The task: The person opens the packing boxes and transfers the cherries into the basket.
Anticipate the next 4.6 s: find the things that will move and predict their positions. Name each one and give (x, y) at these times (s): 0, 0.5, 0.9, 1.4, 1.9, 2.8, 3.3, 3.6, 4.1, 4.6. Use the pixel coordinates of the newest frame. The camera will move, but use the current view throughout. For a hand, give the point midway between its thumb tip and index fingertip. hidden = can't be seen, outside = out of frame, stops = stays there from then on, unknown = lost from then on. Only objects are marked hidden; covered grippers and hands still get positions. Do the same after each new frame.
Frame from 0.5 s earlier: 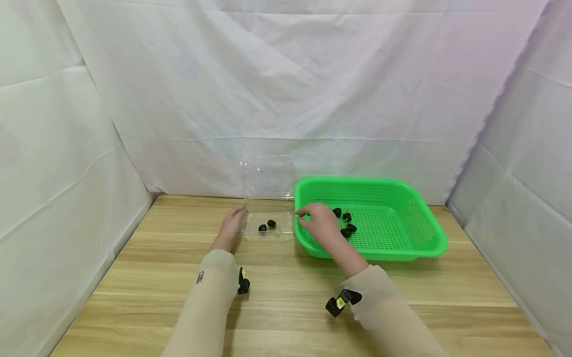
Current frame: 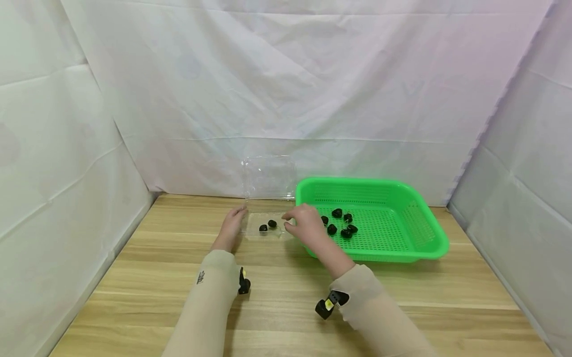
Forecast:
right hand: (283, 222) (275, 226) (274, 227) stops

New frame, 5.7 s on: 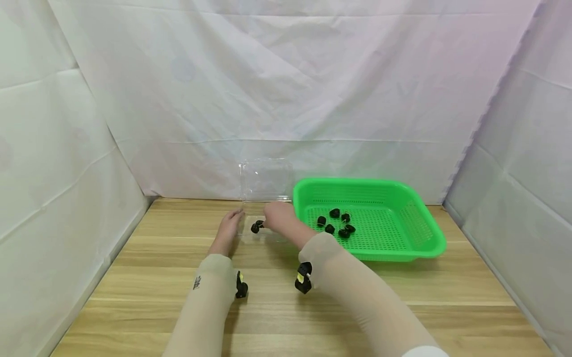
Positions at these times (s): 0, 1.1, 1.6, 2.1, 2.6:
pair of dark cherries: (257, 226) (263, 210) (267, 208) (276, 210) (287, 209)
right hand: (268, 225) (281, 213) (284, 214) (287, 214) (298, 214)

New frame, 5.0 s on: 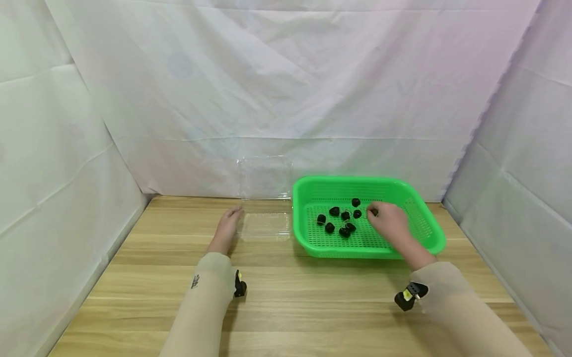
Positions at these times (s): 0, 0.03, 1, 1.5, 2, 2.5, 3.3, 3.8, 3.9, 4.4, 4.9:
pair of dark cherries: (357, 208) (357, 208) (367, 220) stops
right hand: (370, 212) (370, 212) (382, 222) (382, 220) (376, 219) (377, 219) (373, 222) (370, 227) (370, 227) (368, 227) (366, 228)

